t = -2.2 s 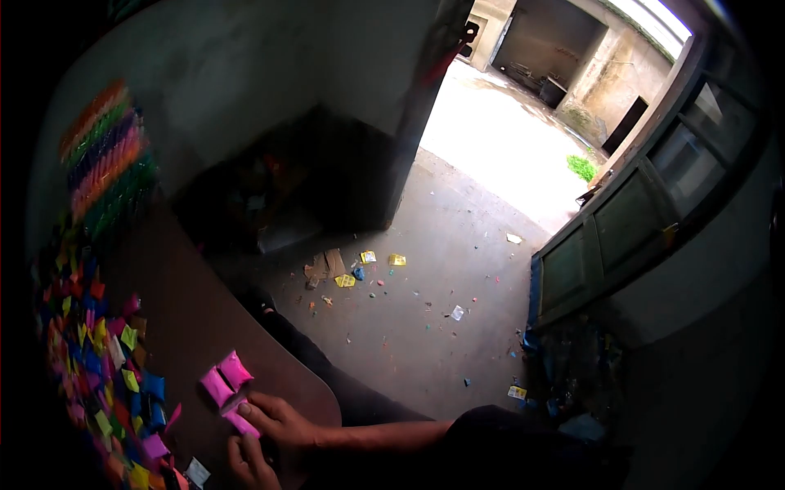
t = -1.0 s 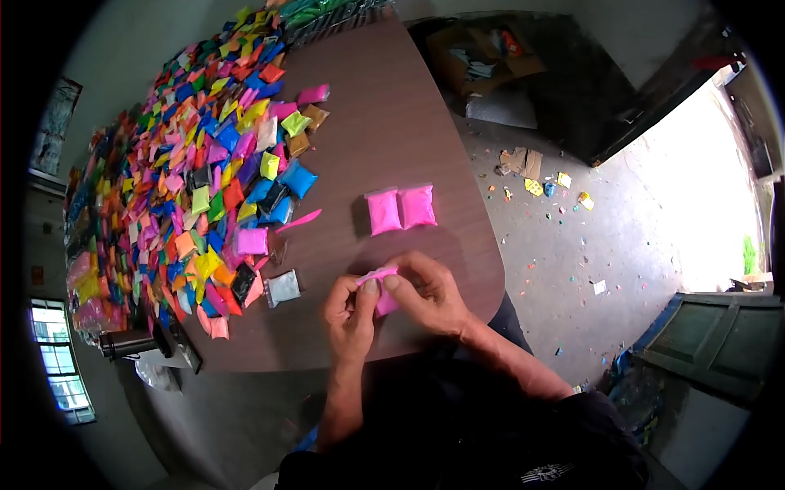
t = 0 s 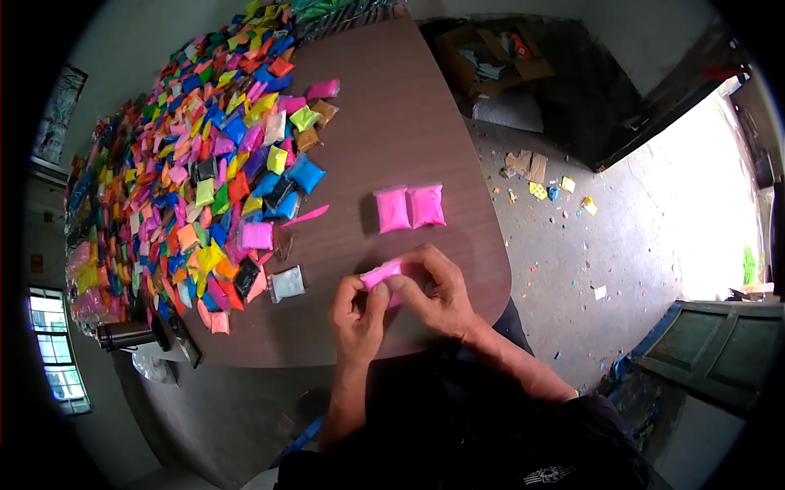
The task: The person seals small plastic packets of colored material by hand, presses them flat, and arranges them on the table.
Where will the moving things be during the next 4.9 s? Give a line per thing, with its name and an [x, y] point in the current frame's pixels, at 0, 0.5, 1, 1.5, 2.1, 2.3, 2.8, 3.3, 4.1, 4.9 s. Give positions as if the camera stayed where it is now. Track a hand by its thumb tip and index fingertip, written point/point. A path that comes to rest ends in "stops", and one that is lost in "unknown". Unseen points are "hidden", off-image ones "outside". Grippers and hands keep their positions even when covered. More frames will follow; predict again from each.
pink packet: [384, 279] [399, 268] [397, 271] [390, 278] [390, 283] [390, 281] [389, 277] [391, 272] stops
right hand: [397, 279]/[400, 269] [402, 277]/[400, 255] [401, 276]/[395, 261] [395, 281]/[391, 266] [395, 281]/[393, 270] [396, 279]/[394, 269] [397, 278]/[394, 266] [397, 276]/[393, 263] [395, 278]/[393, 257] [397, 273]/[396, 253]

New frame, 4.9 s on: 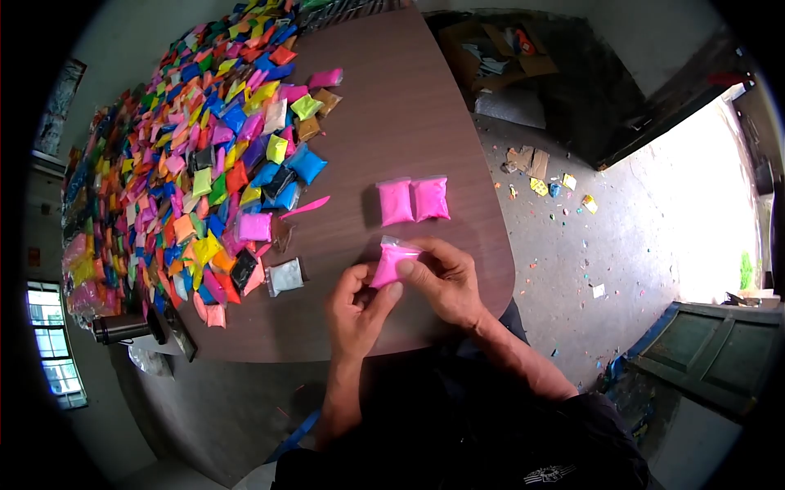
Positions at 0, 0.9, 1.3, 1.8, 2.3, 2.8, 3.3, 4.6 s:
pink packet: [392, 262] [390, 260] [389, 263] [391, 269] [389, 279] [388, 278] [387, 292] [448, 297]
left hand: [393, 283]/[382, 267] [395, 283]/[383, 267] [385, 279]/[380, 267] [382, 274]/[381, 270] [379, 272]/[377, 271] [380, 279]/[379, 278] [384, 301]/[378, 298] [397, 300]/[392, 298]
right hand: [401, 268]/[399, 247] [402, 265]/[402, 247] [401, 270]/[400, 250] [397, 277]/[394, 257] [392, 282]/[391, 266] [395, 277]/[394, 268] [397, 293]/[392, 281] [461, 320]/[460, 305]

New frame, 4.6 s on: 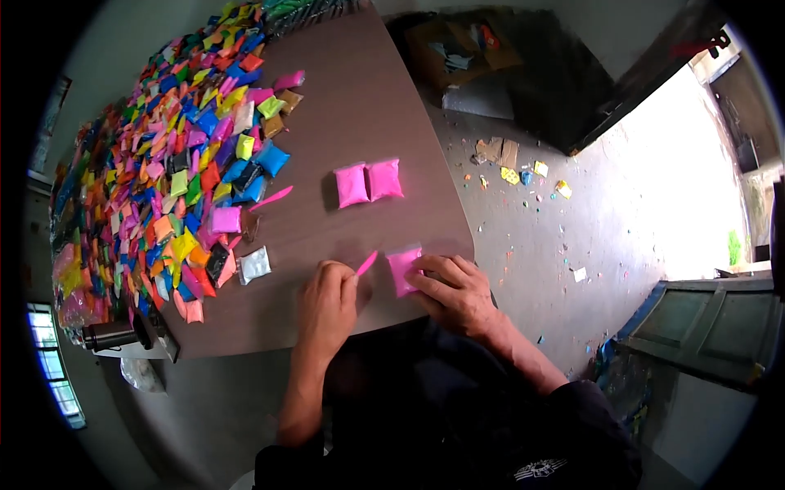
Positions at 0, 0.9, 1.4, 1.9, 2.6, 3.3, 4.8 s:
pink packet: [405, 271] [411, 270] [406, 269] [406, 270] [405, 267] [408, 269] [406, 255]
pink plastic sculpting tool: [361, 269] hidden hidden [389, 271] [393, 255] [396, 239] [409, 257]
left hand: [355, 277]/[350, 274] [401, 254]/[399, 253] [388, 263]/[383, 264] [380, 272]/[376, 272] [388, 270]/[384, 270] [391, 242]/[389, 241] [398, 260]/[391, 261]
right hand: [421, 294]/[415, 276] [420, 293]/[413, 277] [419, 293]/[415, 277] [419, 293]/[415, 278] [420, 292]/[417, 276] [421, 294]/[417, 278] [419, 275]/[421, 261]

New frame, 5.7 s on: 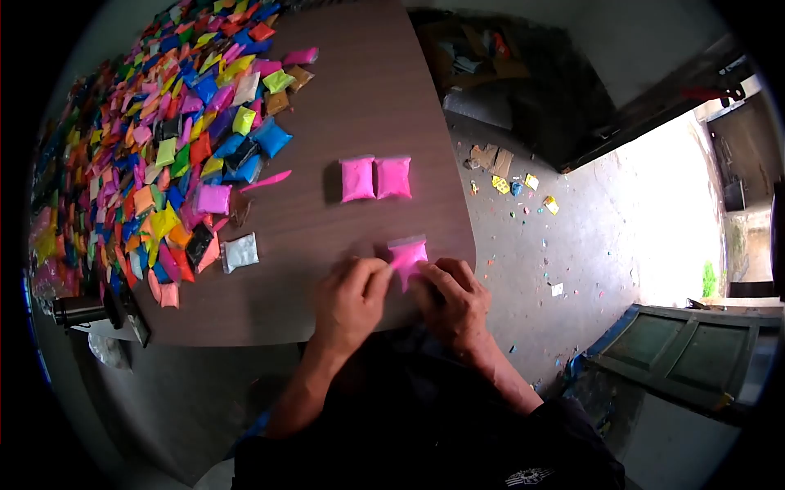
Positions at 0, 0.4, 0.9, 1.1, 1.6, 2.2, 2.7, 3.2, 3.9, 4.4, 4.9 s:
pink packet: [408, 261] [410, 260] [357, 224] [318, 190] [324, 182] stops
pink plastic sculpting tool: [395, 263] [349, 252] [314, 245] [310, 242] [312, 249] [295, 265] [286, 277] stops
left hand: [388, 269]/[382, 268] [341, 255]/[336, 254] [302, 255]/[297, 253] [296, 255]/[291, 254] [297, 256]/[289, 256] [280, 274]/[274, 270] [186, 259]/[180, 259] [152, 247]/[144, 247] [144, 228]/[133, 228] [137, 210]/[134, 202] [177, 233]/[161, 208]
right hand: [418, 283]/[423, 265] [417, 278]/[424, 265] [359, 241]/[364, 225] [316, 210]/[320, 197] [319, 201]/[324, 192] [313, 255]/[307, 251] [316, 277]/[310, 271] [314, 273]/[305, 270] [317, 269]/[312, 268] stops

